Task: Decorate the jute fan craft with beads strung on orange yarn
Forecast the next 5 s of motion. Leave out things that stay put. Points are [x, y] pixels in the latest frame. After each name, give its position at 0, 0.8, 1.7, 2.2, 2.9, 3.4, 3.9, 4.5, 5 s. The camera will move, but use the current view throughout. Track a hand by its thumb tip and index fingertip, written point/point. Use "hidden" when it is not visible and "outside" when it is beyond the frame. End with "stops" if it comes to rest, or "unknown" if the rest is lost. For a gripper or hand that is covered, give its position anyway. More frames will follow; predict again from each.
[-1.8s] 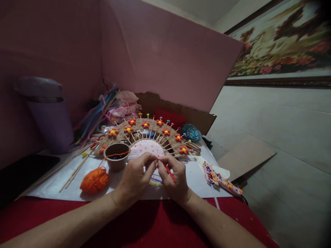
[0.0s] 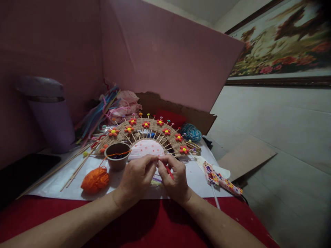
short red-orange strand: [167, 169] [167, 168] [167, 167] [159, 160] [167, 169] [168, 169] [158, 160] stops

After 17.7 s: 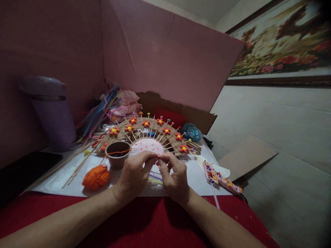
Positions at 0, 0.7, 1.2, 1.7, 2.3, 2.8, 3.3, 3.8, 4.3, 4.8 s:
left hand: [156, 159]/[158, 158] [155, 159]/[158, 159] [155, 159]/[158, 160] [157, 160]/[158, 161] [156, 160]/[159, 161] [157, 161]/[158, 162] [156, 160]/[157, 162] [156, 161]/[157, 163] [155, 161]/[156, 163] [157, 162]/[159, 164]

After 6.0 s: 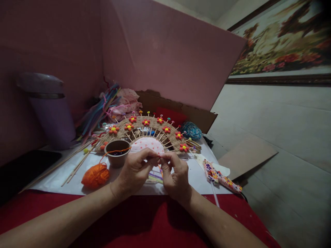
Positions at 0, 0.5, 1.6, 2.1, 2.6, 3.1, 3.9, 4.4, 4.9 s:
short red-orange strand: [160, 158] [158, 157] [158, 156] [159, 159] [161, 170] [160, 170] [162, 174] stops
right hand: [162, 161]/[159, 160] [161, 160]/[159, 158] [160, 160]/[157, 157] [161, 161]/[160, 163] [162, 160]/[162, 161] [160, 158]/[161, 161] [158, 155]/[158, 160] stops

